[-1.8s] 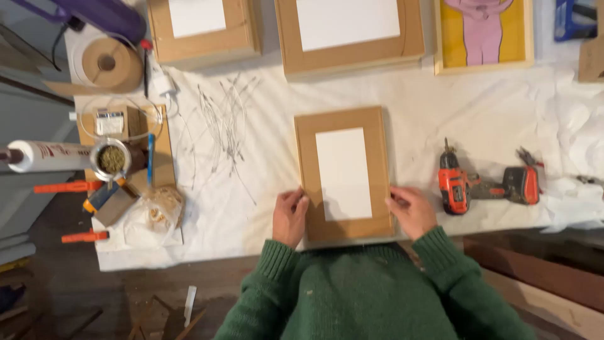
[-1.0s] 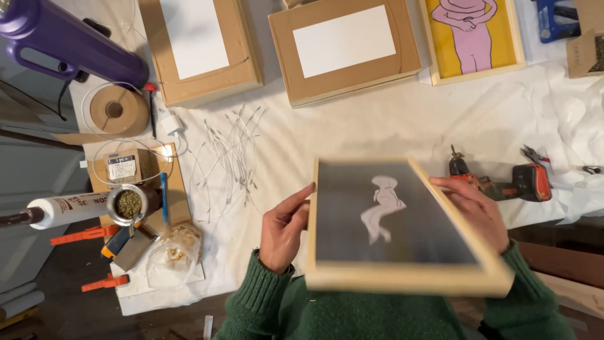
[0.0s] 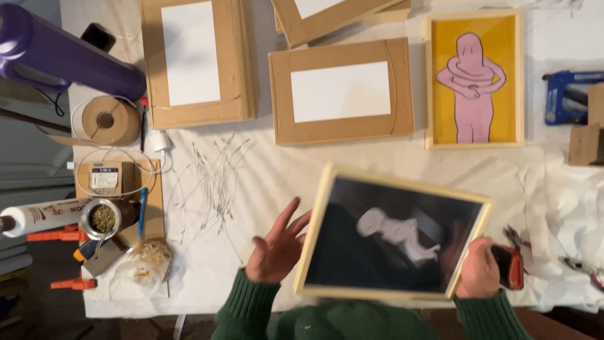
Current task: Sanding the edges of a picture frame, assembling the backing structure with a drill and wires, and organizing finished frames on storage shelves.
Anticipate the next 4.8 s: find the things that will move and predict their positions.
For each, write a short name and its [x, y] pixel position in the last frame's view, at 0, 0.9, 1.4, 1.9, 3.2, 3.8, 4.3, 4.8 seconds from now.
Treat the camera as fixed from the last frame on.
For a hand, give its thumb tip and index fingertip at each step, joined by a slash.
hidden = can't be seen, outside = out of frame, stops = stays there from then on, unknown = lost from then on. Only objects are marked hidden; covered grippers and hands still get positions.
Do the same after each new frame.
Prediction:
wooden frame with pink figure on black: [394, 236] [342, 83] [341, 84] [342, 86] [327, 86] stops
wooden frame with pink figure on yellow: [474, 79] [474, 79] [474, 79] [474, 79] [474, 79] [462, 81] [494, 122] [401, 230]
left hand: [254, 239]/[299, 200] [265, 78]/[265, 66] [278, 99]/[267, 86] [283, 141]/[273, 143] [539, 161]/[543, 135] [446, 101]/[427, 99] [445, 140]/[440, 134] [355, 272]/[354, 249]
right hand: [488, 237]/[463, 221] [418, 59]/[411, 40] [413, 81]/[415, 61] [407, 130]/[416, 117] [531, 95]/[537, 96] [531, 76]/[530, 73] [587, 128]/[570, 124] [451, 257]/[444, 244]

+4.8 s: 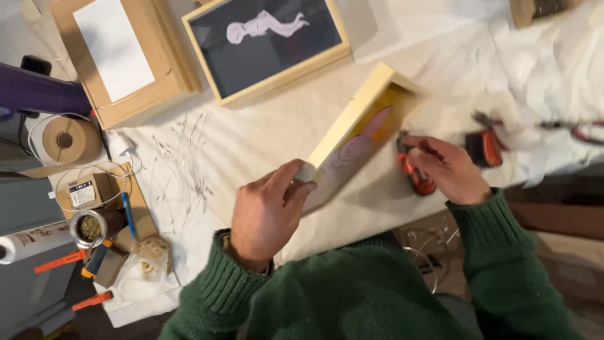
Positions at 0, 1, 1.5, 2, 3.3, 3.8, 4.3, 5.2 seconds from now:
wooden frame with pink figure on yellow: [354, 142] [313, 214] [328, 216] [334, 226] [321, 211] [319, 217] stops
wooden sanding block: hidden hidden outside outside [387, 234] [270, 305] [285, 271] [279, 274]
left hand: [309, 185]/[302, 165] [324, 254]/[327, 243] [332, 261]/[341, 249] [333, 265]/[347, 252] [285, 237]/[299, 212] [272, 217]/[293, 207] [272, 222]/[293, 211] [272, 227]/[292, 212]
right hand: [417, 156]/[411, 149] [414, 302]/[414, 295] outside outside [372, 255]/[392, 243] [287, 309]/[278, 295] [295, 289]/[292, 278] [283, 293]/[281, 283]

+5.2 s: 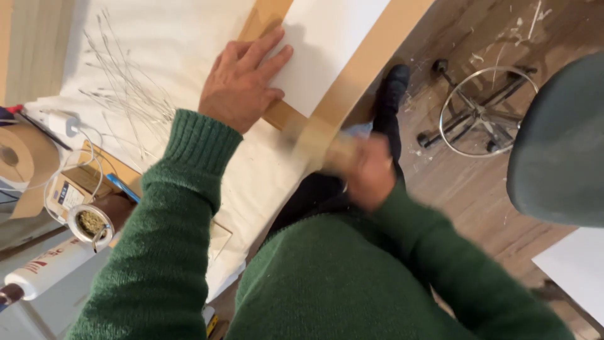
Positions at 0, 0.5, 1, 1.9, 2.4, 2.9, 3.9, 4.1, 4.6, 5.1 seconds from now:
wooden frame with pink figure on yellow: [330, 40] [331, 35] [325, 46] [317, 48] [313, 53] [322, 31] [348, 43] [351, 46] [354, 3] outside
wooden sanding block: [326, 149] [404, 58] [339, 143] [386, 185] [373, 69] [359, 149] [290, 33] [295, 47] outside [473, 35]
left hand: [278, 94]/[288, 49] [286, 53]/outside [287, 56]/[262, 2] [303, 214]/[296, 206] [249, 69]/[234, 38] [249, 29]/[232, 9] [372, 126]/[382, 107] [390, 118]/[397, 100] [412, 109]/[422, 94] [336, 35]/outside
right hand: [346, 171]/[334, 157] [387, 72]/[433, 38] [361, 161]/[356, 148] [390, 211]/[404, 182] [384, 126]/[377, 99] [367, 187]/[367, 147] [336, 6]/[301, 4] [338, 11]/[298, 14] outside [490, 64]/[493, 29]

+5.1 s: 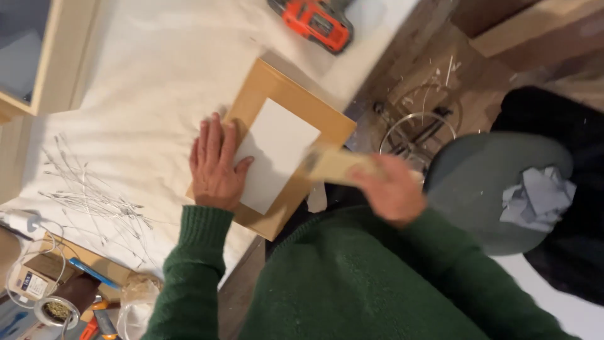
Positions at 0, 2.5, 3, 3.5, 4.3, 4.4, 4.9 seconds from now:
wooden frame with pink figure on yellow: [274, 154] [264, 185] [261, 192] [260, 193] [265, 160] [256, 168] [245, 165]
wooden sanding block: [344, 167] [310, 227] [271, 256] [410, 163] [442, 224] [442, 224] hidden
left hand: [251, 160]/[231, 123] [247, 156]/[240, 150] [243, 166]/[239, 147] [258, 190]/[249, 164] [227, 229]/[221, 213] [230, 224]/[222, 211] [208, 249]/[199, 231]
right hand: [360, 183]/[357, 164] [315, 219]/[336, 195] [269, 246]/[294, 222] [433, 129]/[464, 113] [369, 133]/[369, 123] [322, 115]/[316, 95] [326, 64]/[321, 45]

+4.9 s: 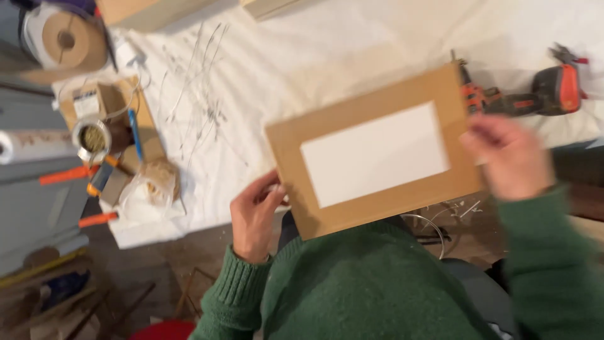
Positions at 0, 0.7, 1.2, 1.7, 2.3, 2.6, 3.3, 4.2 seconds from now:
wooden frame with pink figure on yellow: [375, 155] [376, 108] [350, 101] [332, 126] [326, 137] [328, 133] [381, 65] [336, 107]
left hand: [279, 187]/[276, 170] [210, 154]/[218, 130] [212, 144]/[207, 118] [235, 147]/[240, 131] [229, 144]/[229, 123] [247, 96]/[265, 57] [288, 102]/[291, 90] [271, 162]/[269, 157]
right hand: [467, 138]/[471, 124] [571, 64]/[548, 45] [453, 104]/[461, 77] [414, 128]/[415, 104] [418, 139]/[411, 132] [450, 73]/[411, 58] [471, 25]/[474, 39] [397, 131]/[394, 115]

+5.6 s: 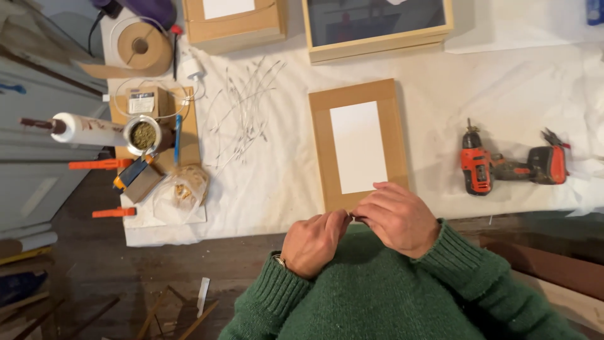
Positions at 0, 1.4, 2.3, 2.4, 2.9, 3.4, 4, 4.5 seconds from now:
orange and black cordless drill: [498, 167] [498, 167] [498, 167] [498, 167] [501, 166] [515, 186] [472, 206] [469, 197]
thin metal hanging wire: [351, 217] [370, 187] [351, 158] [351, 157] [367, 153] [355, 151] stops
small screw: hidden hidden hidden hidden hidden hidden [433, 169] [385, 166]
left hand: [346, 223]/[339, 221] [338, 193]/[336, 194] [296, 170]/[297, 170] [298, 171]/[300, 171] [356, 154]/[355, 154] [454, 142]/[453, 140] [431, 172]/[431, 174] [381, 168]/[382, 170]
right hand: [365, 220]/[360, 212] [434, 172]/[435, 168] [398, 153]/[392, 148] [395, 153]/[393, 146] [516, 175]/[509, 151] [500, 218]/[498, 182] [451, 212]/[455, 192] [447, 204]/[448, 193]

